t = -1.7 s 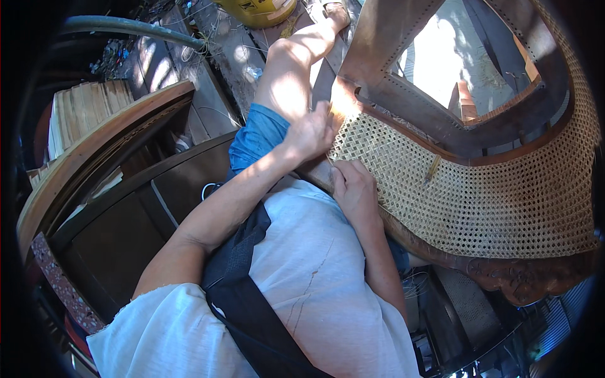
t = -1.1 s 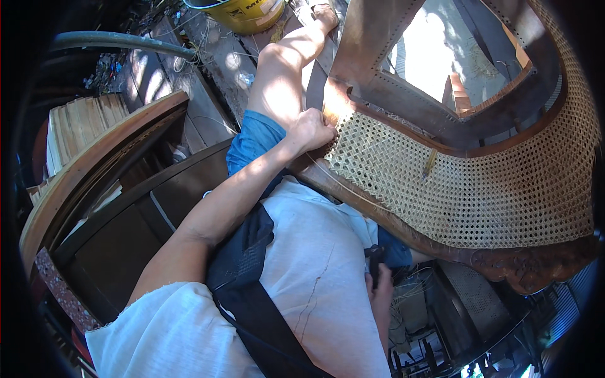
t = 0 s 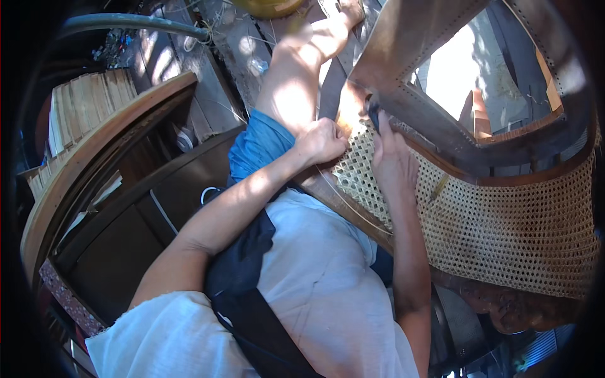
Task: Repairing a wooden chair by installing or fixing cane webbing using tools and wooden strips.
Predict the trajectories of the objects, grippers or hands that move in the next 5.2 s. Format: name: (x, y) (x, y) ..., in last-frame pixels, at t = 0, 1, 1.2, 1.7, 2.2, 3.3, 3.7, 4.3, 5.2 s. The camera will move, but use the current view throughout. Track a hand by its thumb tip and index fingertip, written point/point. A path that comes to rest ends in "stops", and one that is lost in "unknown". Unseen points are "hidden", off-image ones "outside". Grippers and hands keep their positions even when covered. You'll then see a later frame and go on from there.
small black hammer: (375, 116) (362, 256) (362, 256) (362, 256) (362, 256) hidden hidden hidden (374, 279)
left hand: (341, 141)/(337, 148) (389, 127)/(427, 183) (392, 134)/(430, 187) (402, 200)/(416, 180) (389, 186)/(395, 167) (345, 140)/(339, 146) (340, 137)/(336, 144) (338, 143)/(334, 149) (343, 137)/(337, 141)
right hand: (373, 142)/(377, 113) (385, 259)/(392, 253) (401, 203)/(403, 201) (414, 195)/(414, 189) (408, 180)/(410, 165) (352, 129)/(354, 129) (352, 131)/(349, 129) (354, 134)/(348, 134) (368, 284)/(379, 275)

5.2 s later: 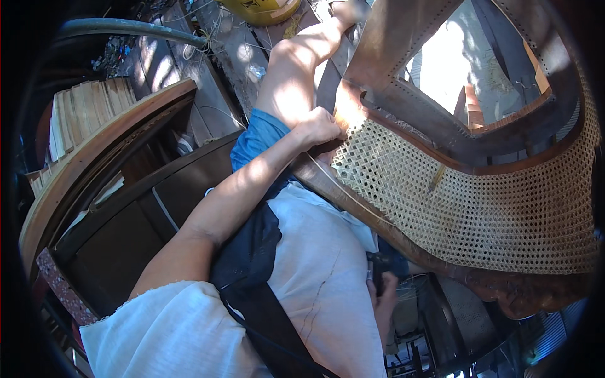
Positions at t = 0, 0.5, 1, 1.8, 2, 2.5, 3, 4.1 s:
small black hammer: (378, 276) (367, 126) (369, 118) (371, 179) (369, 178) (367, 177) (371, 180) (375, 256)
thin cane strip: (342, 188) (342, 188) (342, 188) (336, 176) (337, 175) (333, 121) (336, 122) (343, 186)
left hand: (343, 135)/(336, 139) (344, 138)/(336, 144) (344, 140)/(338, 144) (336, 158)/(317, 168) (331, 153)/(310, 152) (331, 151)/(322, 143) (336, 133)/(326, 129) (343, 89)/(354, 108)
right hand: (372, 280)/(383, 270) (371, 140)/(377, 119) (370, 135)/(376, 113) (363, 197)/(367, 204) (362, 195)/(368, 204) (361, 196)/(369, 205) (364, 199)/(369, 203) (373, 270)/(376, 267)

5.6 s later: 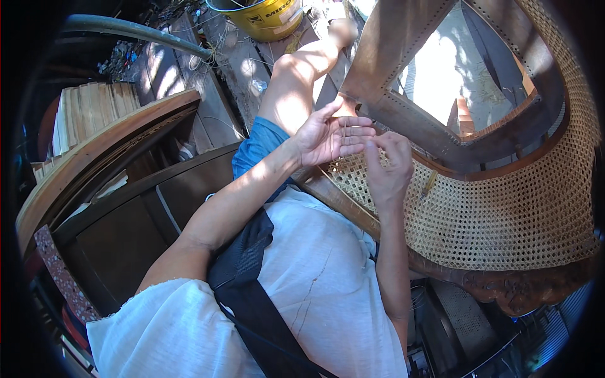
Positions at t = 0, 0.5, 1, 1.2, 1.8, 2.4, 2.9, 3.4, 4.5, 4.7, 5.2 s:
handful of small wooden pegs: (344, 132) (344, 145) hidden hidden hidden hidden hidden hidden hidden hidden hidden
left hand: (342, 102)/(371, 124) (340, 99)/(378, 134) (370, 150)/(380, 125) (369, 151)/(378, 128) (404, 233)/(404, 234) (384, 243)/(386, 244) (373, 242)/(375, 244) (389, 243)/(391, 242) (411, 245)/(406, 247) (409, 246)/(404, 247) (390, 271)/(394, 268)
right hand: (368, 144)/(369, 141) (363, 133)/(367, 133) (383, 134)/(379, 132) (383, 137)/(384, 129) (421, 306)/(430, 299) (322, 282)/(322, 280) (276, 350)/(274, 349) (300, 308)/(302, 310) (392, 253)/(403, 246) (391, 252)/(400, 245) (382, 329)/(382, 327)

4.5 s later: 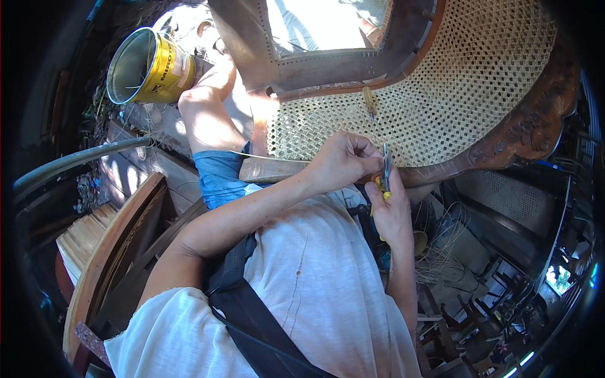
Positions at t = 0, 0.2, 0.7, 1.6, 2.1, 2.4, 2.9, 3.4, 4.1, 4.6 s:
small black hammer: (368, 228) (368, 228) hidden hidden hidden hidden hidden hidden hidden (370, 214)
left hand: (380, 162)/(378, 167) (380, 165)/(377, 169) (386, 201)/(389, 197) (363, 163)/(362, 146) (295, 139)/(289, 112) (292, 147)/(287, 133) (277, 135)/(274, 133) (269, 132)/(266, 137) stops
right hand: (371, 183)/(379, 170) (370, 183)/(377, 171) (436, 263)/(436, 261) (387, 170)/(385, 161) (298, 124)/(302, 112) (297, 131)/(296, 123) (282, 126)/(280, 129) (271, 123)/(275, 123) (274, 127)/(267, 125) (377, 231)/(378, 222)

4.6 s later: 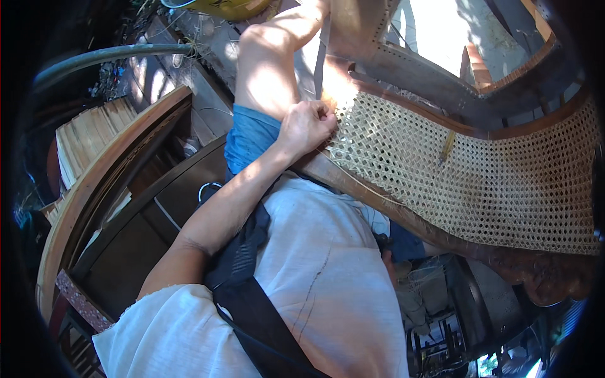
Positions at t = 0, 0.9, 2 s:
small black hammer: (384, 246) (354, 91) (386, 253)
right hand: (380, 261)/(385, 253) (356, 113)/(359, 86) (377, 259)/(389, 245)

